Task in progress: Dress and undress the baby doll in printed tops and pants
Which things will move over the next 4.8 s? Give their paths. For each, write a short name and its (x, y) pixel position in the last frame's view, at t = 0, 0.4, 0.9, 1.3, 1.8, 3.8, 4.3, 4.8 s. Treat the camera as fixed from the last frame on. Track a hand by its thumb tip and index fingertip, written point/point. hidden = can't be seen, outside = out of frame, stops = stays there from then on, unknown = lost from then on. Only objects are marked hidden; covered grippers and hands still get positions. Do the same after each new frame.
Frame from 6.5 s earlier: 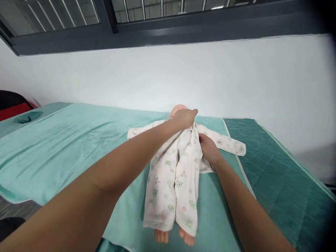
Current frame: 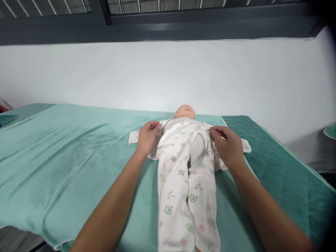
baby doll: (185, 113) (185, 113) (185, 113) (185, 113) (185, 113) (193, 109) (190, 111) (189, 109)
white printed baby pants: (187, 182) (186, 180) (185, 178) (185, 178) (186, 179) (194, 169) (194, 178) (191, 175)
white printed baby top: (185, 122) (185, 122) (185, 122) (185, 122) (185, 122) (185, 122) (185, 122) (158, 132)
left hand: (161, 125)/(161, 123) (177, 123)/(174, 126) (173, 120)/(168, 125) (167, 120)/(164, 123) (169, 123)/(170, 122) (186, 171)/(176, 148) (167, 170)/(170, 160) (166, 157)/(170, 153)
right hand: (211, 130)/(209, 129) (190, 124)/(193, 123) (179, 116)/(187, 116) (185, 117)/(186, 118) (194, 120)/(193, 119) (198, 169)/(194, 160) (206, 186)/(197, 183) (204, 185)/(194, 179)

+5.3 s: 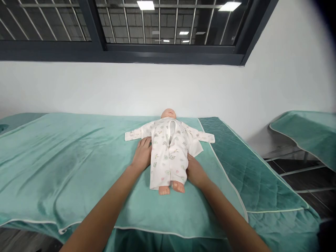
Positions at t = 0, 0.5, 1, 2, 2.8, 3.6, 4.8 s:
white printed baby top: (148, 132) (147, 135) (144, 139) (137, 140) (137, 135) (164, 133) (163, 133)
left hand: (154, 149)/(158, 145) (145, 156)/(148, 157) (141, 153)/(141, 154) (121, 141)/(119, 143) (131, 134)/(129, 132) (158, 120)/(159, 124) (166, 117)/(166, 118)
right hand: (181, 166)/(174, 163) (180, 166)/(174, 162) (188, 168)/(182, 165) unknown

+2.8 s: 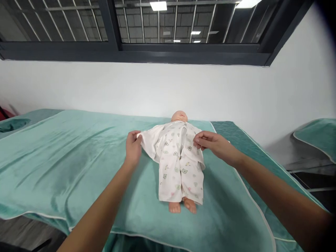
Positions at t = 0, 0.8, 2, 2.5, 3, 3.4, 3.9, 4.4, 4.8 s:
white printed baby top: (153, 139) (177, 145) stops
left hand: (142, 135)/(141, 133) (170, 121)/(170, 126) (179, 118)/(179, 119) (180, 120)/(179, 119) (179, 122)/(180, 120) (177, 121)/(182, 121) (179, 122)/(181, 122) (177, 123)/(180, 124) (177, 122)/(179, 125)
right hand: (196, 138)/(195, 142) (184, 121)/(188, 125) (180, 119)/(180, 119) (179, 122)/(179, 122) (181, 121)/(182, 123) (183, 118)/(182, 124) stops

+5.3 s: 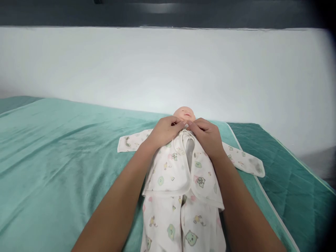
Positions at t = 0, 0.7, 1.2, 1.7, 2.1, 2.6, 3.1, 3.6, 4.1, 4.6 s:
left hand: (184, 124)/(183, 130) (183, 127)/(186, 130) (181, 128)/(186, 130) (181, 128)/(188, 128) (181, 128)/(187, 128) (182, 129)/(183, 131) (186, 123)/(184, 125) (189, 125)/(184, 121) (186, 127)/(185, 121) (181, 127)/(184, 134)
right hand: (191, 123)/(188, 133) (192, 122)/(189, 132) (192, 121)/(188, 130) (192, 121)/(188, 128) (188, 127)/(187, 129) (187, 129)/(186, 132) (189, 124)/(187, 123) (186, 128)/(186, 127) (185, 129)/(187, 124) (186, 135)/(193, 139)

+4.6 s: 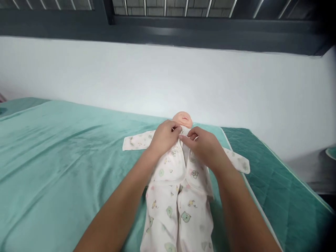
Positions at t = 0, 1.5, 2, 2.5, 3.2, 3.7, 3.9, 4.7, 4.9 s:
left hand: (180, 129)/(182, 134) (187, 136)/(184, 137) (190, 137)/(184, 138) (184, 142)/(181, 134) (183, 143)/(177, 133) (182, 140)/(184, 135) (180, 130)/(183, 130) (182, 129)/(186, 128) (183, 128)/(184, 126)
right hand: (183, 135)/(189, 139) (190, 139)/(187, 136) (185, 142)/(186, 141) (185, 143)/(186, 140) (186, 145)/(187, 139) (186, 144)/(187, 138) (187, 143)/(188, 137) (187, 141)/(188, 135) (189, 138)/(189, 134)

